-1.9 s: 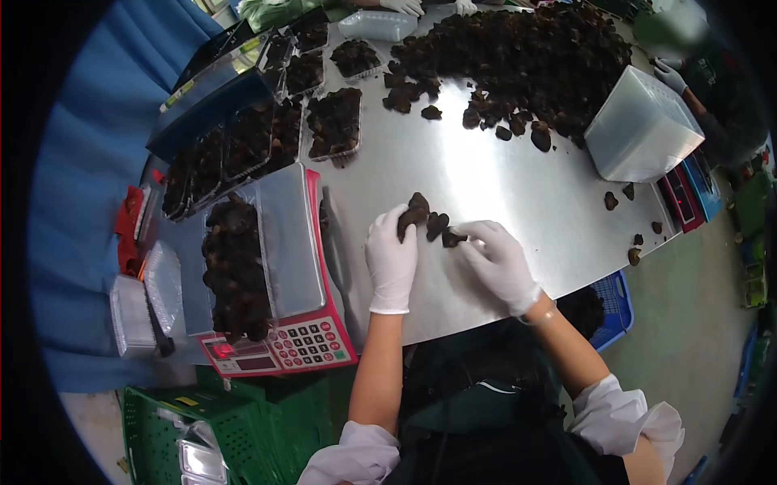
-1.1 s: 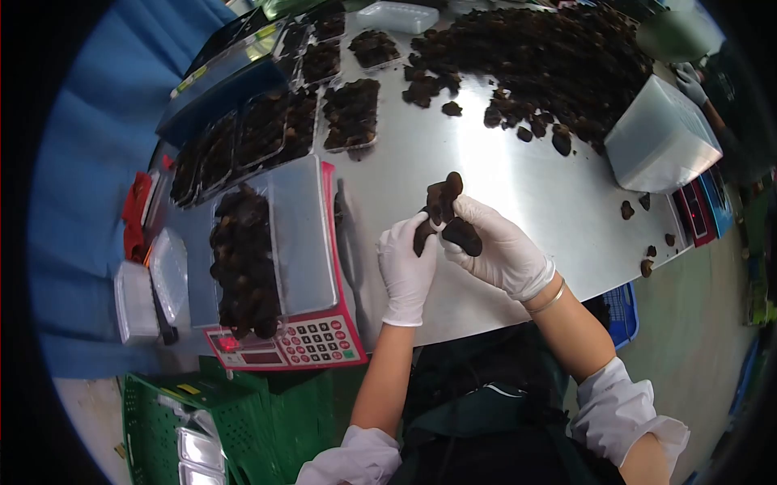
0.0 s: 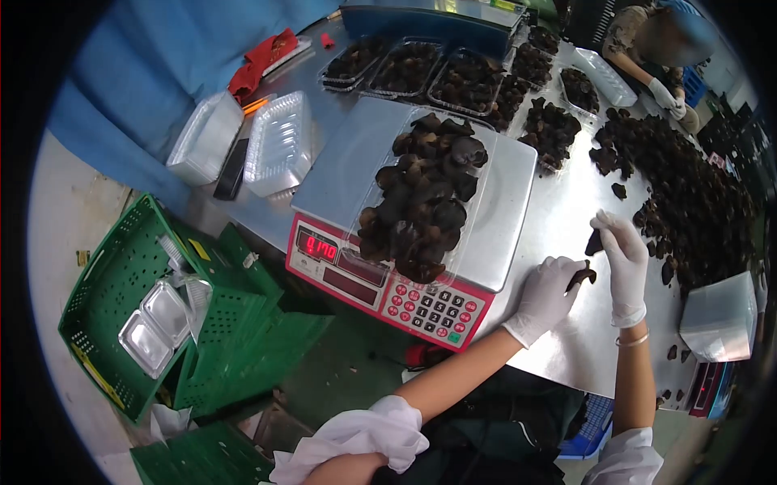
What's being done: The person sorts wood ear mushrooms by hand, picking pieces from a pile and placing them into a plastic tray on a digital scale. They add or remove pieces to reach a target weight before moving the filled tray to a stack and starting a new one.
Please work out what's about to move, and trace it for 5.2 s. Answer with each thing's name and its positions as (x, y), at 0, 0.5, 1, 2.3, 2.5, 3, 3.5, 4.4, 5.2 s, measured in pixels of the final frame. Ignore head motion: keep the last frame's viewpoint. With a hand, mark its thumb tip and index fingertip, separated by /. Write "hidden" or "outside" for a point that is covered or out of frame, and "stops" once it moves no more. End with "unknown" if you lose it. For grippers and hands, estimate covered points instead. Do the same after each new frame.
clear plastic tray filled with mushrooms: (421, 196) (421, 196) (421, 196) (421, 196) (421, 196) (424, 194) (499, 128) (525, 112) (525, 112)
empty clear plastic tray: (278, 143) (278, 143) (278, 143) (278, 143) (278, 143) (278, 143) (278, 143) hidden (283, 127)
small clump of wood ear mushrooms: (580, 278) (580, 288) hidden (563, 290) stops
dark wood ear mushroom piece: (594, 242) (572, 253) hidden hidden hidden hidden hidden hidden hidden
left hand: (577, 282)/(580, 266) (578, 298)/(581, 275) (581, 296)/(583, 273) (561, 375)/(574, 357) (426, 276)/(430, 263) (358, 169)/(364, 168) (458, 112)/(457, 111) (397, 63)/(390, 57) (297, 138)/(291, 144)
right hand: (604, 233)/(599, 215) (576, 242)/(569, 226) (520, 199)/(505, 181) (538, 225)/(533, 235) (516, 236)/(517, 248) (474, 208)/(474, 230) (536, 139)/(544, 153) (622, 197)/(612, 204) (634, 360)/(627, 356)

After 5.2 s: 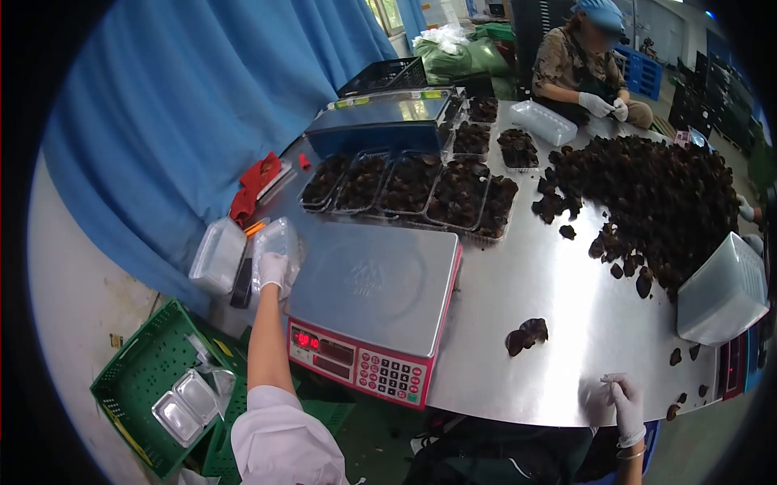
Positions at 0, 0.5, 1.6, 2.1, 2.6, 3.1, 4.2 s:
empty clear plastic tray: (277, 247) (344, 229) (366, 262) stops
batch of loose wood ear mushrooms: hidden hidden (638, 257) (628, 256) (595, 337) (575, 344) (575, 344)
left hand: (288, 257)/(285, 261) (324, 255)/(317, 261) (575, 344)/(577, 309) (572, 345)/(578, 312) (577, 323)/(570, 289) (551, 304)/(546, 281) (549, 298)/(544, 280)
right hand: (611, 384)/(604, 383) (585, 374)/(580, 361) (666, 373)/(672, 362) (627, 234)/(636, 229) (607, 325)/(621, 293) (609, 283)/(624, 264) (610, 278)/(608, 278)

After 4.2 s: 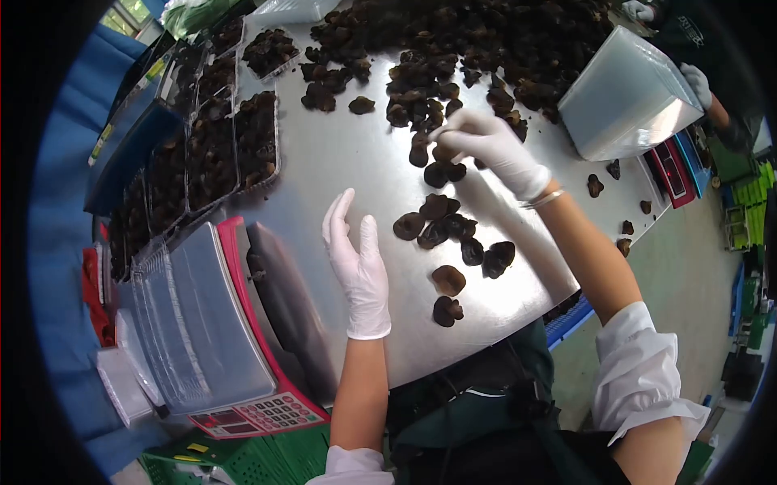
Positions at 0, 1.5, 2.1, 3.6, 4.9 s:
batch of loose wood ear mushrooms: (447, 230) (447, 230) (436, 268) (448, 260) (448, 260)
left hand: (367, 216)/(349, 194) (371, 225)/(373, 207) (375, 224)/(373, 204) (373, 226)/(374, 208) (338, 188)/(326, 168)
right hand: (445, 140)/(442, 140) (512, 188)/(491, 175) (466, 248)/(422, 243) (618, 261)/(617, 243) (577, 256)/(576, 245)

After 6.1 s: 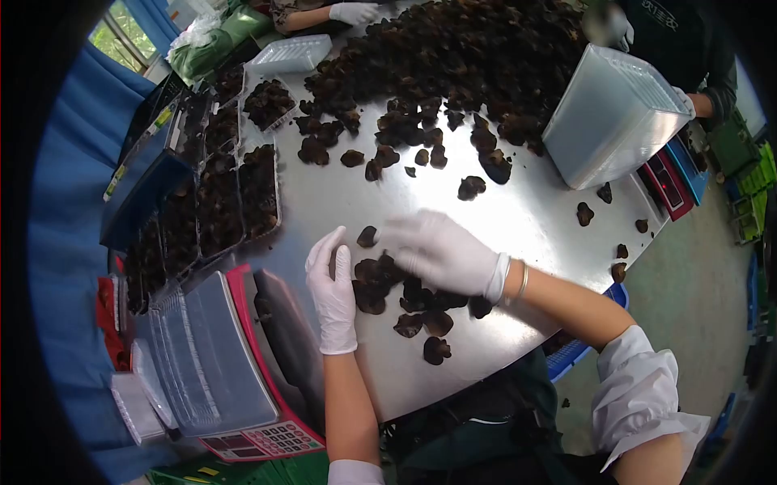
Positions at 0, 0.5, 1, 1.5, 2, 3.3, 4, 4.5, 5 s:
small mushroom scraps: (616, 236) (616, 236) (616, 236) (616, 236) (638, 227) hidden hidden hidden hidden
right hand: (401, 262)/(384, 235) (413, 169)/(417, 167) (609, 226)/(611, 218) (530, 247)/(540, 212) (611, 206)/(624, 192) (585, 249)/(576, 240) (495, 190)/(489, 184) (494, 147)/(499, 120) (516, 177)/(509, 153)

